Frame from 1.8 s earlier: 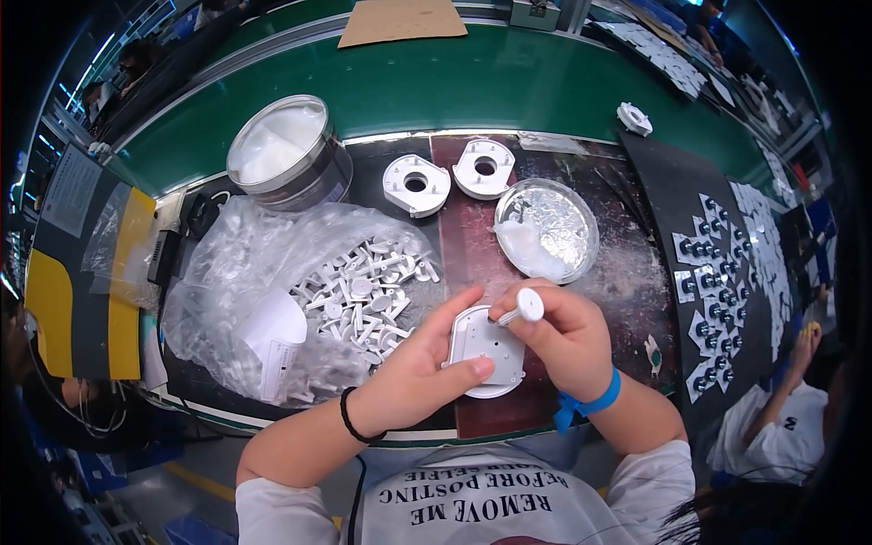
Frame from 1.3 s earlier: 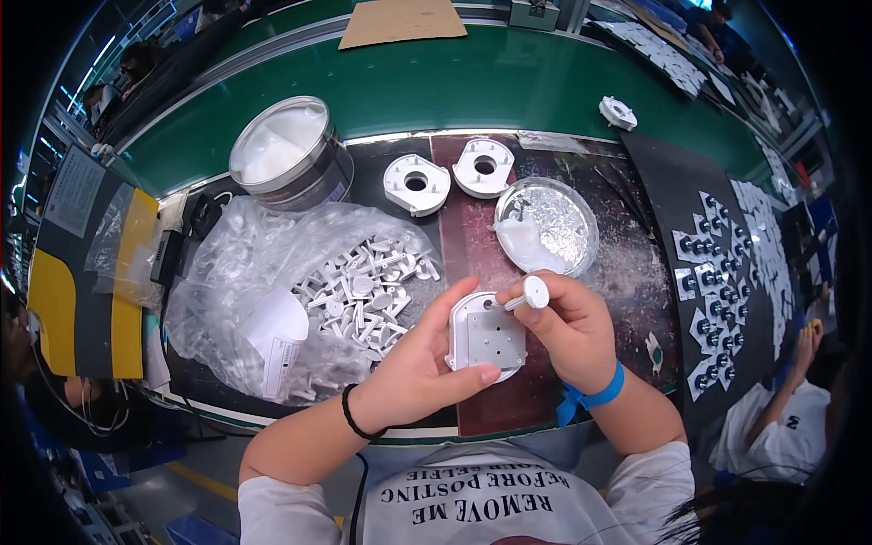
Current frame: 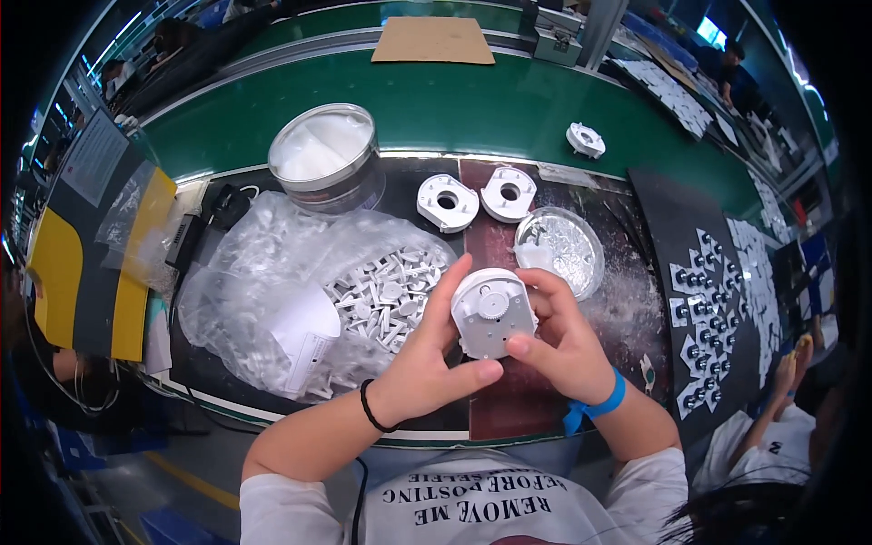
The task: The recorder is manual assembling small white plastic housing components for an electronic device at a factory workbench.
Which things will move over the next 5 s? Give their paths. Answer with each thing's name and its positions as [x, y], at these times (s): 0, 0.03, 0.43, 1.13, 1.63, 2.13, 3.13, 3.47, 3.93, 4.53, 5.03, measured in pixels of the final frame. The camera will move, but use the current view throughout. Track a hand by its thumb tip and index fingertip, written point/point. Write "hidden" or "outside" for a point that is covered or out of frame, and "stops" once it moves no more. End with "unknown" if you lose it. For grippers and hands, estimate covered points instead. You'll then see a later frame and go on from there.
white plastic housing with metal plate: [492, 313] [490, 312] [475, 317] [588, 140] [578, 138] [554, 135] stops
white plastic pin with round head: [492, 302] [490, 301] [481, 318] hidden hidden hidden hidden hidden hidden hidden hidden
white round plastic housing: [586, 139] [586, 139] [586, 139] [586, 139] [521, 96] [502, 344] [533, 359] [533, 360] [528, 364] [486, 375] [487, 350]
square metal plate with black lens: hidden hidden hidden hidden hidden hidden [687, 396] [684, 396] [597, 368] [512, 385] [482, 339]
left hand: [497, 362]/[462, 261] [494, 356]/[462, 260] [490, 333]/[461, 268] [493, 349]/[472, 266] [488, 338]/[484, 276] [505, 390]/[475, 265] [485, 367]/[472, 283] [482, 365]/[474, 281] [496, 370]/[493, 286] [497, 397]/[497, 295] [495, 355]/[462, 260]
right hand: [507, 345]/[515, 271] [503, 347]/[515, 271] [478, 361]/[495, 290] [592, 136]/[595, 143] [531, 132]/[540, 126] [540, 313]/[502, 312] [648, 420]/[682, 397] [658, 417]/[683, 398] [594, 382]/[599, 364] [508, 381]/[504, 371] [493, 358]/[490, 317]

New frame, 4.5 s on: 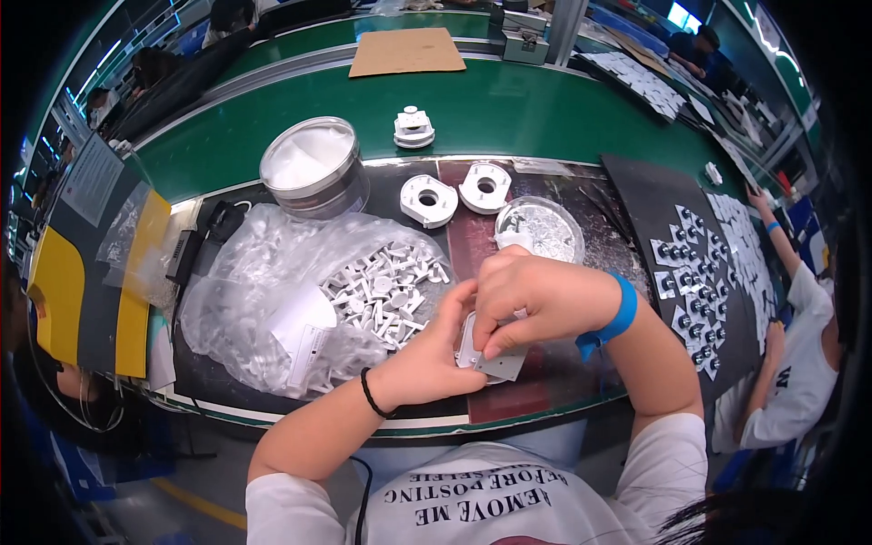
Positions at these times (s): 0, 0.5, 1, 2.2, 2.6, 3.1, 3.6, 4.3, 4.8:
white round plastic housing: [473, 343] [455, 311] [472, 313] [482, 311] [484, 339] [414, 268] [403, 261] [400, 272] [395, 285]
square metal plate with black lens: [501, 358] [467, 318] [480, 321] [485, 333] [487, 360] [381, 258] [375, 255] [384, 266] [379, 279]
white plastic pin with round head: hidden hidden hidden hidden hidden hidden [428, 322] [453, 308] [540, 248]
left hand: [491, 377]/[481, 281] [483, 334]/[445, 251] [474, 337]/[454, 261] [476, 347]/[455, 267] [480, 361]/[480, 294] [361, 256]/[418, 243] [346, 246]/[404, 236] [362, 248]/[394, 233] [376, 256]/[400, 237]
right hand: [498, 357]/[493, 347] [481, 336]/[474, 296] [496, 345]/[490, 310] [494, 348]/[496, 275] [497, 363]/[502, 295] [475, 309]/[469, 275] [439, 330]/[435, 308] [472, 318]/[472, 302] [553, 250]/[553, 242]

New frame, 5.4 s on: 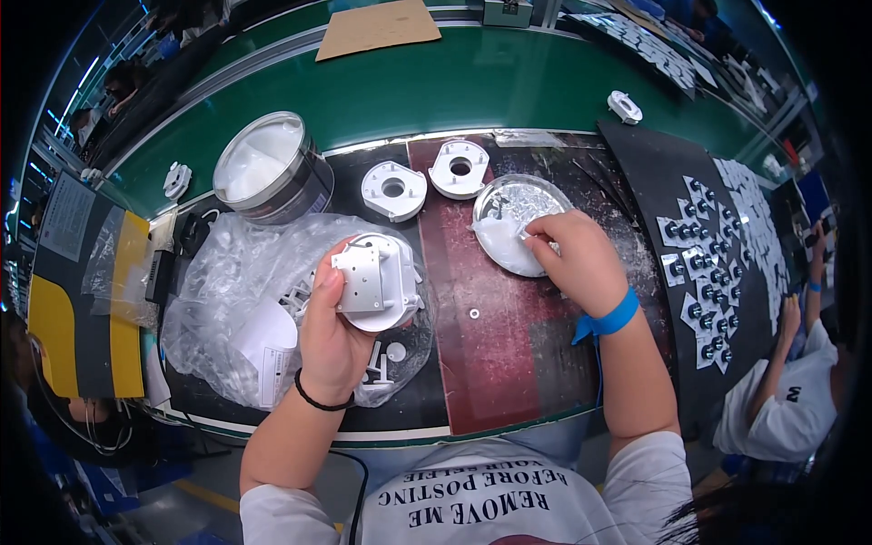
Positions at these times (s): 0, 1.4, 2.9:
white round plastic housing: [376, 282] [466, 333] [457, 107]
square metal plate with black lens: [358, 279] [471, 333] [457, 101]
white plastic pin with round head: [525, 234] [480, 278] [449, 89]
left hand: [330, 269]/[358, 239] [440, 329]/[454, 291] [426, 319]/[424, 260]
right hand: [536, 241]/[536, 234] [486, 286]/[457, 275] [477, 85]/[491, 84]

